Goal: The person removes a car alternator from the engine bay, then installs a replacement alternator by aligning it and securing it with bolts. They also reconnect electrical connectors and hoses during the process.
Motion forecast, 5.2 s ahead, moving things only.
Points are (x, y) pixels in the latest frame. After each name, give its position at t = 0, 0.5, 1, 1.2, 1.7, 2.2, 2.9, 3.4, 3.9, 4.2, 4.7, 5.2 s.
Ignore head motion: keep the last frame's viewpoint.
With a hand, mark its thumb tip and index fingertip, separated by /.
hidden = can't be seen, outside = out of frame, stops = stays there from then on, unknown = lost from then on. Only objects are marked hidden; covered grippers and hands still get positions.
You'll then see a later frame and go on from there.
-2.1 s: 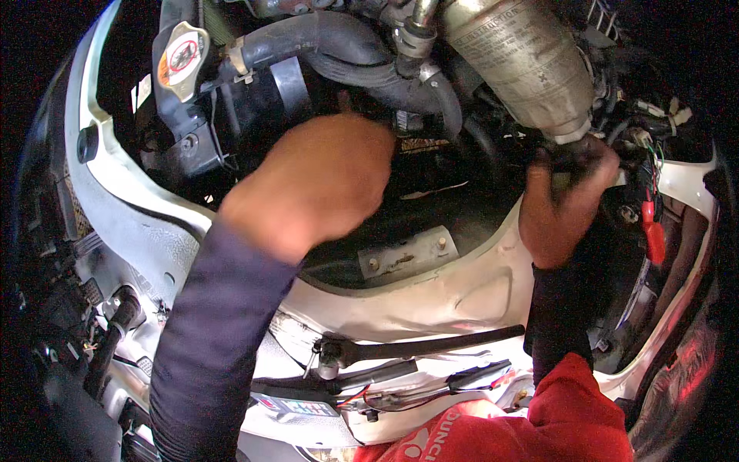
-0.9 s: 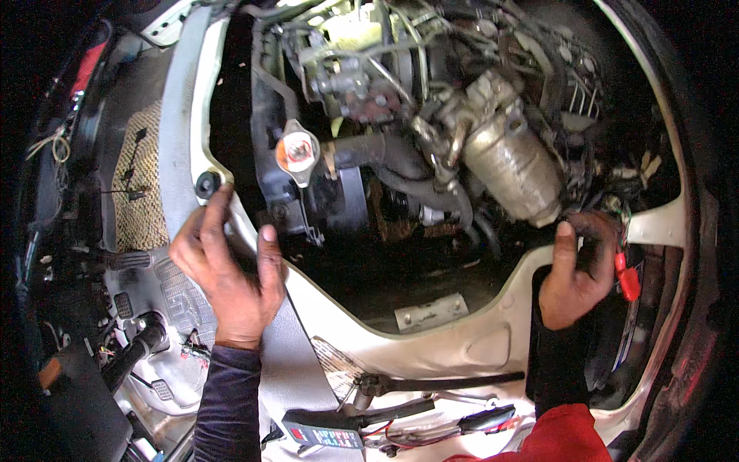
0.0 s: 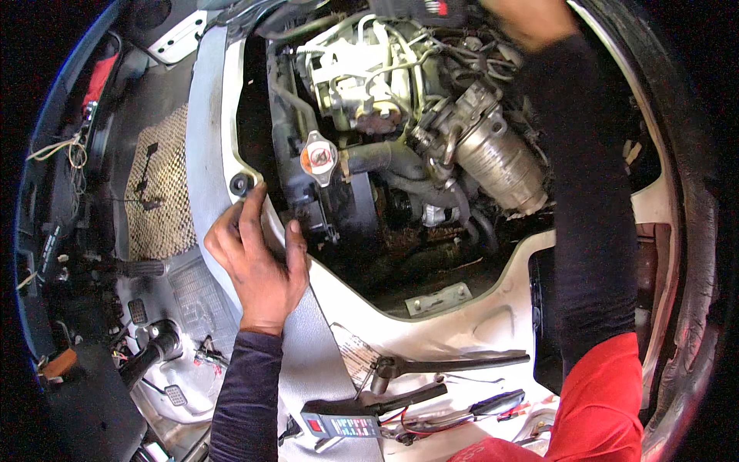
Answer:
black cordless LED work light: (418, 10) (371, 203) (277, 196) (272, 197) (289, 181) (328, 175) (320, 187) (296, 171) (285, 173) (275, 169) (256, 159) (279, 158)
left hand: (289, 228)/(259, 187) (206, 193)/(207, 144) (213, 125)/(221, 91) (233, 137)/(211, 96) (298, 129)/(238, 87) (340, 126)/(278, 70) (299, 105)/(292, 80) (260, 112)/(273, 87) (244, 122)/(253, 87) (246, 137)/(251, 102) (232, 140)/(230, 105) (273, 145)/(249, 90)
right hand: outside (498, 104)/outside unknown

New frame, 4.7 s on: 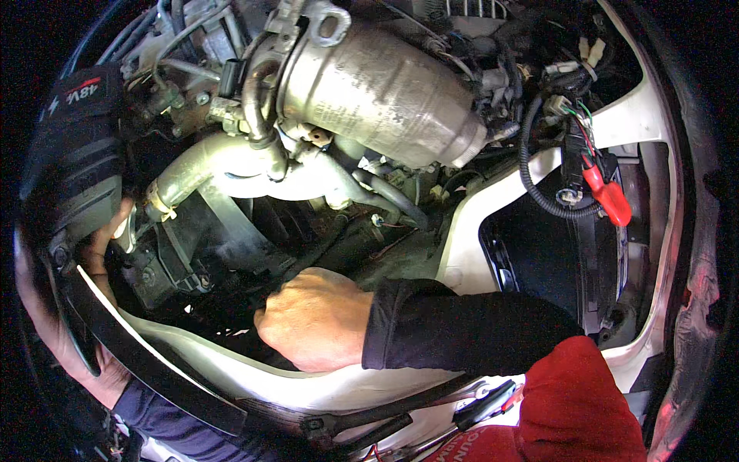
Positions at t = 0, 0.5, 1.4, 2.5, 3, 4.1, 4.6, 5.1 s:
black cordless LED work light: (87, 237) (89, 235) (74, 221) (106, 208) (71, 158) (77, 139) (48, 144) (47, 142)
right hand: (290, 341)/(291, 324) (300, 339)/(296, 323) (292, 346)/(296, 336) (302, 334)/(308, 321) (298, 333)/(304, 308) (303, 328)/(303, 304) (295, 306)/(297, 287) (284, 304)/(289, 285)

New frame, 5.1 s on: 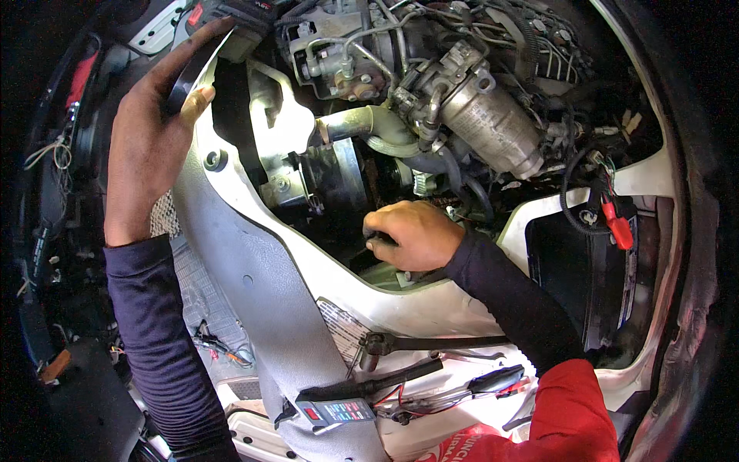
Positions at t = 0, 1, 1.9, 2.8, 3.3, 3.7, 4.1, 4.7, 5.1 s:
metal fuel filter assembly with bracket: (485, 115) (466, 103) (456, 162) (406, 198) (415, 196) (398, 203) (396, 212) (404, 212) (378, 202)
gray electrical connector with wire lead: hidden hidden hidden (450, 261) (425, 257) (497, 241) (505, 181) (495, 174) (493, 169)
left hand: (205, 87)/(214, 31) (298, 219)/(290, 192) (482, 111)/(436, 58) (370, 189)/(345, 148) (377, 192)/(349, 156) (364, 199)/(332, 156) (361, 211)/(331, 169) (375, 222)/(362, 187) (376, 249)/(376, 224)
right hand: (372, 248)/(378, 236) (466, 144)/(498, 88) (449, 197)/(490, 127) (516, 237)/(514, 215) (478, 235)/(472, 209) (501, 219)/(499, 209) (507, 198)/(503, 182) (504, 190)/(505, 182) (505, 187)/(508, 176)

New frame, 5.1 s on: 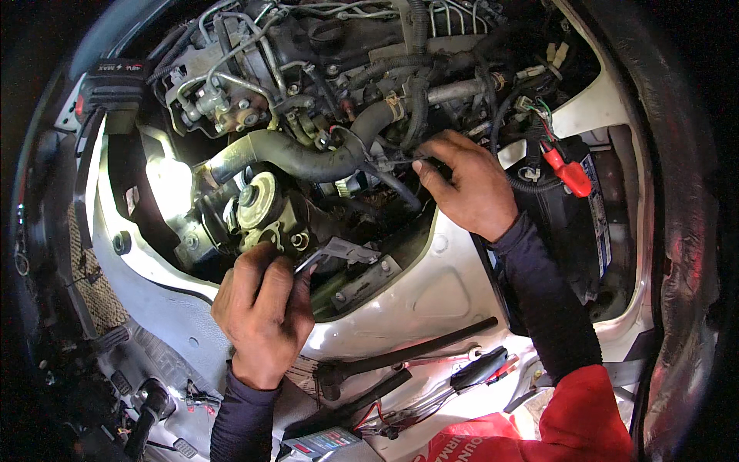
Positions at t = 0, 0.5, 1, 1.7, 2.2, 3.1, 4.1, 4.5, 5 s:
metal fuel filter assembly with bracket: (283, 231) (282, 236) (290, 227) (300, 229) (306, 228) (311, 231) (318, 235) stops
left hand: (297, 280)/(284, 256) (299, 302)/(294, 278) (324, 291)/(326, 270) (325, 299)/(330, 274) (340, 302)/(340, 279) (367, 291)/(370, 277) (367, 311)/(373, 277) (371, 294)/(374, 283) (363, 314)/(373, 279)
right hand: (426, 167)/(427, 154) (399, 241)/(394, 234) (398, 239)/(392, 234) (407, 223)/(403, 226) (398, 227)/(391, 227) (396, 225)/(388, 218) (389, 231)/(387, 225) (385, 231)/(379, 223) (388, 225)/(382, 217)

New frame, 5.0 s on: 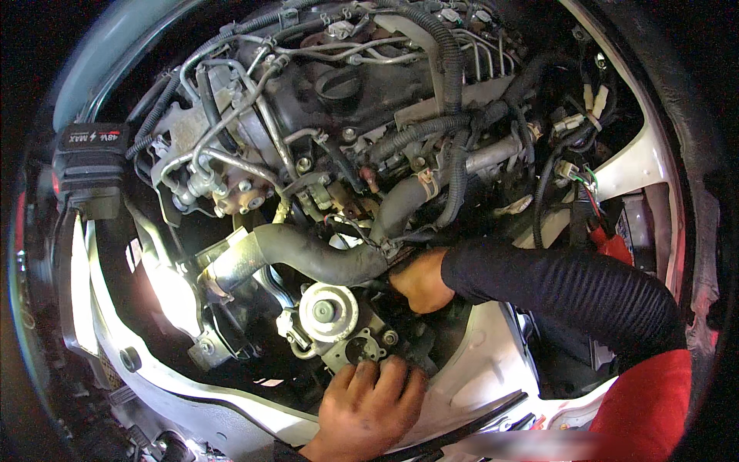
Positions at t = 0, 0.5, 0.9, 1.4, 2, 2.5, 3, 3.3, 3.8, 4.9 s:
metal fuel filter assembly with bracket: (344, 326) (347, 324) (349, 318) (353, 313) (347, 327) (358, 331) (353, 337) (350, 337) (355, 331) (370, 322)
left hand: (395, 403)/(405, 373) (415, 386)/(415, 371) (409, 374)/(410, 342) (370, 330)/(321, 272) (364, 352)/(342, 292) (372, 354)/(332, 306) (356, 362)/(311, 304) (350, 362)/(296, 287) (367, 368)/(314, 288) (372, 342)/(343, 300)
right hand: (417, 299)/(409, 286) (423, 305)/(434, 297) (423, 320)/(432, 312) (423, 317)/(429, 309) (425, 304)/(427, 296) (436, 303)/(438, 298) (436, 303)/(437, 295) (413, 312)/(414, 306) (418, 326)/(409, 326) (432, 327)/(411, 313)

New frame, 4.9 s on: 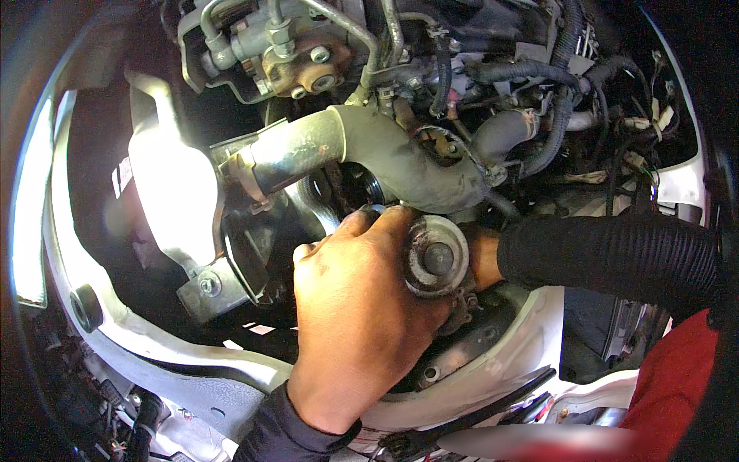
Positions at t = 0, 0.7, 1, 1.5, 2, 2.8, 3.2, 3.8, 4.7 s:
metal fuel filter assembly with bracket: (436, 268) (437, 265) (435, 265) (424, 263) (423, 264) (411, 271) (411, 271) (413, 271) (422, 265)
gray electrical connector with wire lead: hidden hidden hidden hidden hidden (453, 222) (439, 228) (382, 251) (382, 251)
left hand: (432, 294)/(408, 236) (435, 293)/(409, 238) (432, 296)/(411, 239) (433, 297)/(406, 233) (429, 292)/(407, 223) (412, 301)/(392, 234) (409, 308)/(389, 234) (406, 309)/(393, 227) (418, 293)/(397, 232)
right hand: (449, 287)/(428, 268) (454, 289)/(427, 255) (443, 281)/(421, 257) (475, 187)/(485, 141) (615, 227)/(608, 233) (521, 258)/(517, 216) (516, 295)/(480, 250) (489, 274)/(478, 263) (462, 329)/(472, 281)

